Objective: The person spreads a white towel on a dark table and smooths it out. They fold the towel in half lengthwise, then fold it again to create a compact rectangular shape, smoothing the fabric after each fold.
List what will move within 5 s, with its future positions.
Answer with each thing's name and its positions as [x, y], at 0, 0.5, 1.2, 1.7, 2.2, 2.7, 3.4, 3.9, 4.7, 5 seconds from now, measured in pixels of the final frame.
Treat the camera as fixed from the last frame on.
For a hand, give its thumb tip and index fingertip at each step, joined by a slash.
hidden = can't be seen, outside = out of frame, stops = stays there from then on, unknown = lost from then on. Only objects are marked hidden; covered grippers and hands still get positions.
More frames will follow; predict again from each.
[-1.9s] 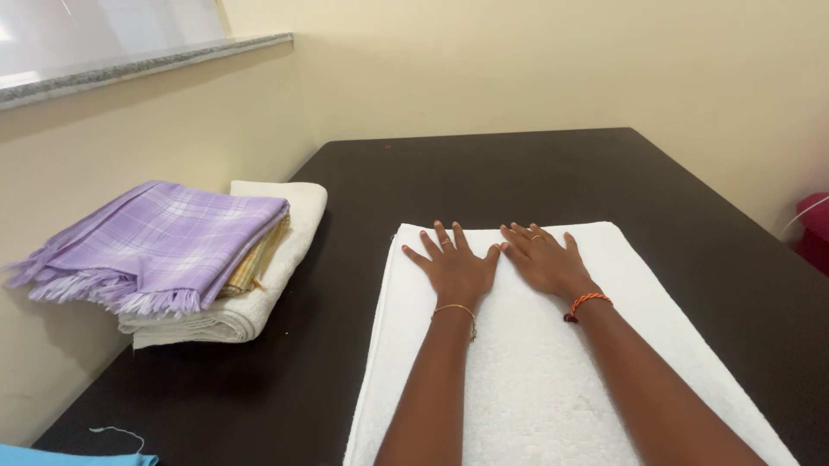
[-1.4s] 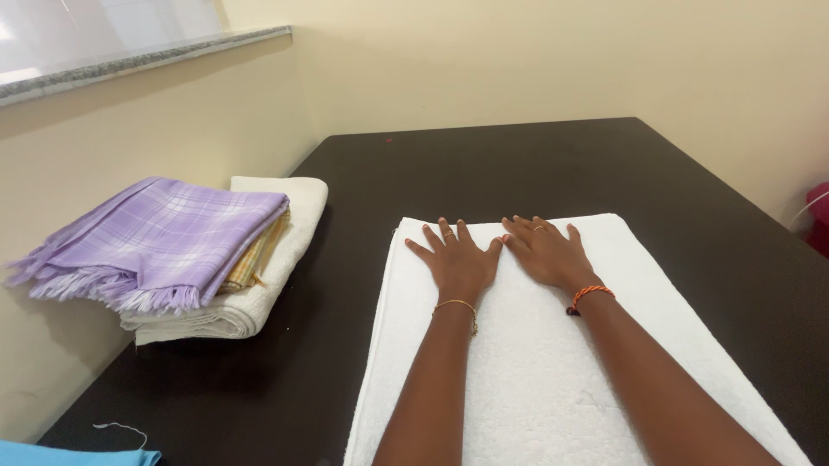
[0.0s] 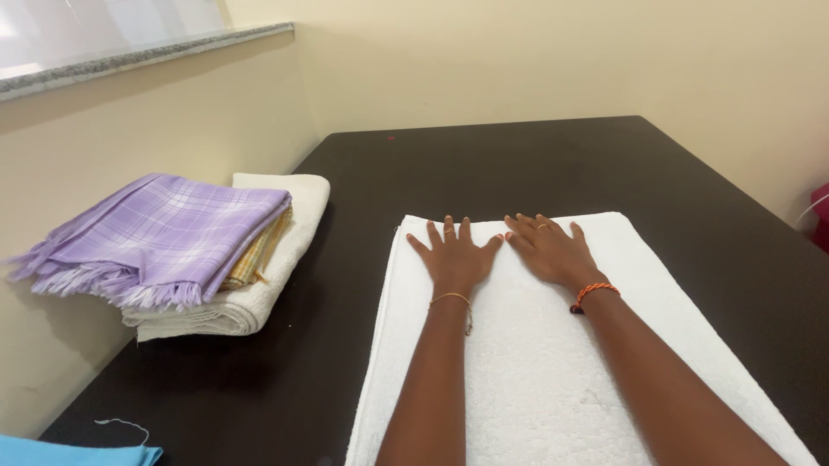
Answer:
left hand: [497, 237]/[462, 219] [447, 231]/[427, 213] [502, 229]/[500, 236] [553, 298]/[522, 277] [524, 254]/[499, 229] [492, 237]/[493, 218] [453, 253]/[449, 228] [545, 278]/[523, 245] [509, 274]/[495, 238] [479, 319]/[468, 276]
right hand: [511, 235]/[511, 218] [543, 231]/[556, 210] [560, 225]/[577, 210] [560, 230]/[577, 213] [551, 230]/[569, 211] [497, 292]/[503, 256] [541, 276]/[552, 242] [522, 302]/[505, 277] [524, 288]/[524, 248] [520, 288]/[530, 244]

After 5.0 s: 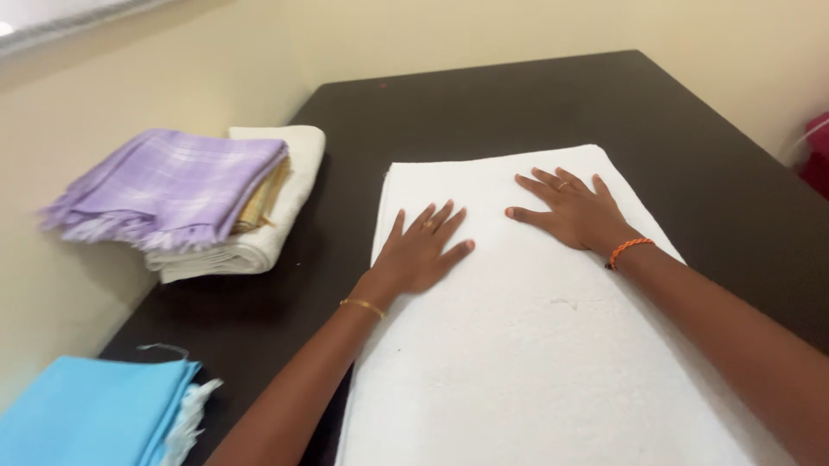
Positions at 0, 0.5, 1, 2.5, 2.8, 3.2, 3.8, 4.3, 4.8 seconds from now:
left hand: [472, 243]/[462, 208] [495, 293]/[484, 253] [498, 290]/[479, 251] [494, 213]/[466, 187] [535, 225]/[525, 193] [535, 221]/[529, 187] [537, 241]/[525, 204] outside/[536, 442] outside
right hand: [509, 216]/[520, 178] [497, 274]/[493, 242] [524, 308]/[537, 261] [554, 201]/[584, 173] [556, 207]/[558, 181] [546, 264]/[546, 223] [594, 444]/[564, 355] outside/[571, 385] outside

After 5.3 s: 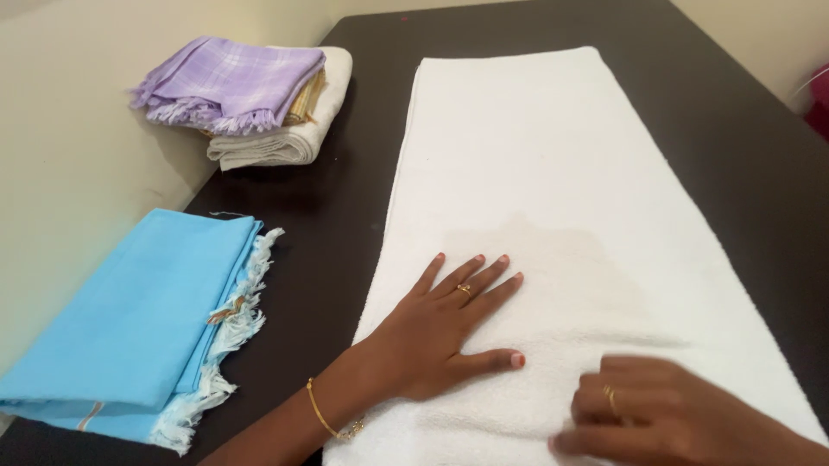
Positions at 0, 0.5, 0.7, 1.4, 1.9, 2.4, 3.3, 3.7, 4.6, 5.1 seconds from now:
left hand: [521, 364]/[515, 278] [512, 392]/[514, 275] outside/[536, 317] [417, 352]/[454, 311] [517, 147]/[508, 126] [514, 148]/[507, 126] [434, 134]/[413, 110] [551, 118]/[522, 94] [478, 156]/[440, 135] [438, 160]/[424, 147]
right hand: [581, 451]/[561, 419] outside/[605, 456] [601, 432]/[556, 339] [651, 278]/[664, 210] [517, 159]/[523, 135] [524, 168]/[524, 144] [643, 131]/[668, 102] [528, 167]/[526, 130] [533, 156]/[529, 133] [536, 160]/[531, 138]

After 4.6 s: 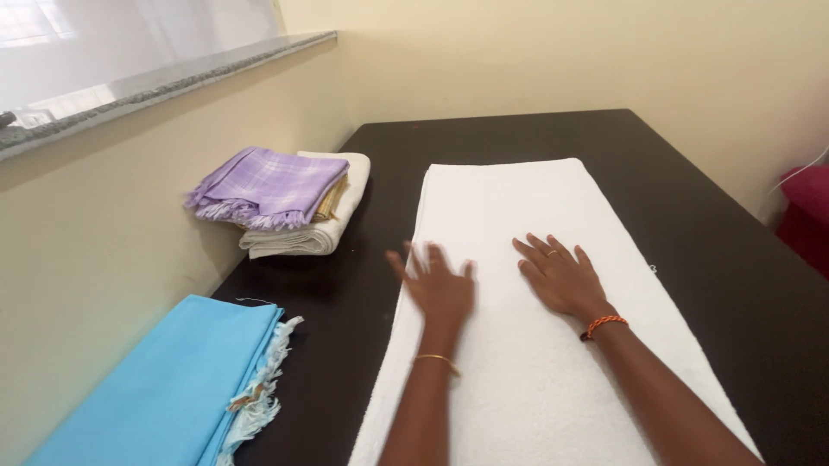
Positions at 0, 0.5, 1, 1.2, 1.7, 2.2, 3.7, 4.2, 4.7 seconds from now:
left hand: [471, 263]/[438, 242] [435, 265]/[423, 253] [430, 258]/[427, 260] [403, 244]/[398, 246] [371, 250]/[349, 226] [515, 270]/[513, 248] [497, 374]/[486, 322] [521, 423]/[484, 339] [514, 332]/[470, 281]
right hand: [521, 265]/[517, 242] [523, 268]/[519, 247] [523, 268]/[518, 248] [523, 267]/[518, 248] [522, 269]/[518, 248] [520, 271]/[520, 249] [530, 343]/[558, 298] [565, 327]/[600, 290] [566, 412]/[550, 353]

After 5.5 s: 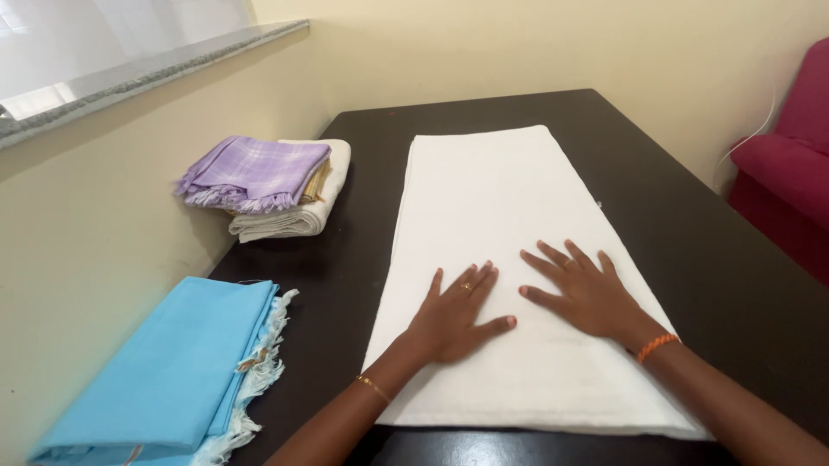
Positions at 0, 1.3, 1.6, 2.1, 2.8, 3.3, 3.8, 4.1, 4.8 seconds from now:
white towel: [508, 254] [508, 254] [508, 254] [508, 254] [502, 240] [518, 285] [535, 279] [532, 293] [551, 246]
left hand: [517, 326]/[496, 272] [433, 345]/[404, 301] [405, 312]/[359, 283] [386, 323]/[428, 302] [411, 240]/[440, 228] [407, 367]/[438, 324] [435, 375]/[437, 348] [425, 331]/[404, 335] [412, 143]/[411, 126]
right hand: [525, 295]/[526, 255] [580, 326]/[593, 280] [527, 376]/[527, 313] [647, 368]/[616, 342] [596, 250]/[559, 226] [652, 363]/[620, 312] [629, 299]/[646, 303] [645, 318]/[664, 348] [655, 164]/[647, 168]

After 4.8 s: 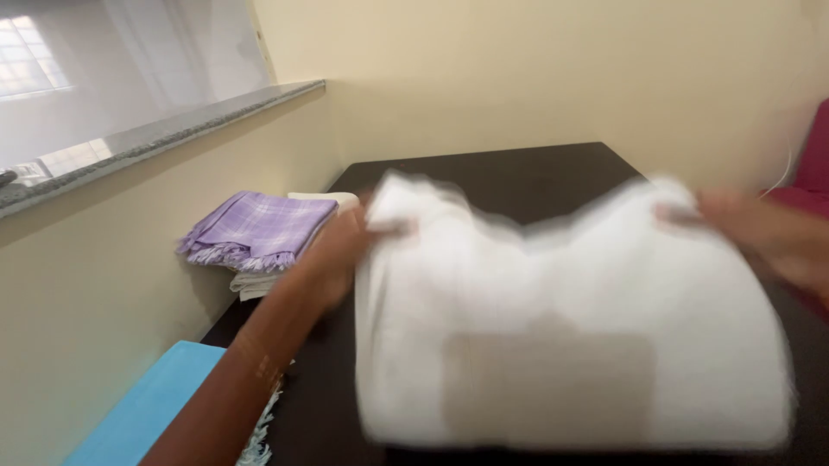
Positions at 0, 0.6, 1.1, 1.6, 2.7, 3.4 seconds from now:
white towel: [557, 324] [522, 300] [520, 297] [526, 270] [506, 360] [506, 360]
left hand: [417, 219]/[418, 201] [382, 352]/[410, 327] [407, 340]/[418, 307] [422, 286]/[414, 288] [496, 351]/[479, 311] [536, 419]/[507, 353]
right hand: [663, 240]/[656, 242] [696, 354]/[677, 328] [654, 346]/[646, 304] [653, 289]/[647, 294] [548, 343]/[545, 314] [640, 312]/[640, 303]

